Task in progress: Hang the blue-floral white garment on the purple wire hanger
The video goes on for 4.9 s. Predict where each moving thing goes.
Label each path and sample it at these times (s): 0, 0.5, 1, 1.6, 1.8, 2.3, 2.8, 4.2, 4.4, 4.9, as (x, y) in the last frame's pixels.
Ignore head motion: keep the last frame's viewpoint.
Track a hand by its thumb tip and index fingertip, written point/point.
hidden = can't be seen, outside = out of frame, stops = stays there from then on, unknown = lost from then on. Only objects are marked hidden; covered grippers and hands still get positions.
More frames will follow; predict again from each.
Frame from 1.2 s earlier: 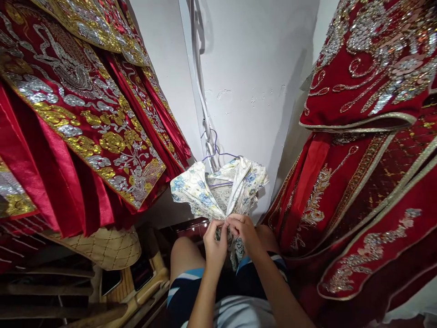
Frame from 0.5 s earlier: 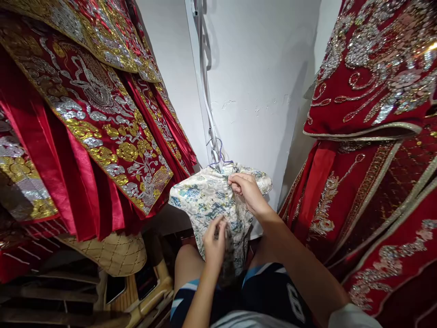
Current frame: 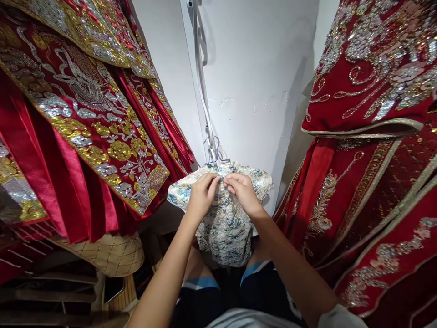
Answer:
blue-floral white garment: (223, 214) (220, 207) (223, 210) (226, 212) (231, 222) (229, 249) (229, 237) (224, 224) (224, 222) (233, 216)
purple wire hanger: (218, 163) (218, 163) (218, 163) (218, 163) (218, 163) (218, 163) (206, 176) (225, 172) (222, 173) (221, 168)
left hand: (219, 180)/(222, 177) (172, 181)/(176, 189) (177, 179)/(181, 182) (192, 215)/(193, 206) (202, 214)/(203, 208) (221, 209)/(223, 213) (213, 249)/(199, 261) (184, 183)/(188, 184) (185, 181)/(188, 184) (198, 178)/(197, 172)
right hand: (224, 179)/(226, 187) (229, 203)/(231, 210) (234, 210)/(236, 217) (236, 218)/(240, 227) (249, 214)/(250, 225) (220, 240)/(224, 238) (235, 194)/(232, 178) (253, 185)/(262, 165) (255, 183)/(255, 174) unknown

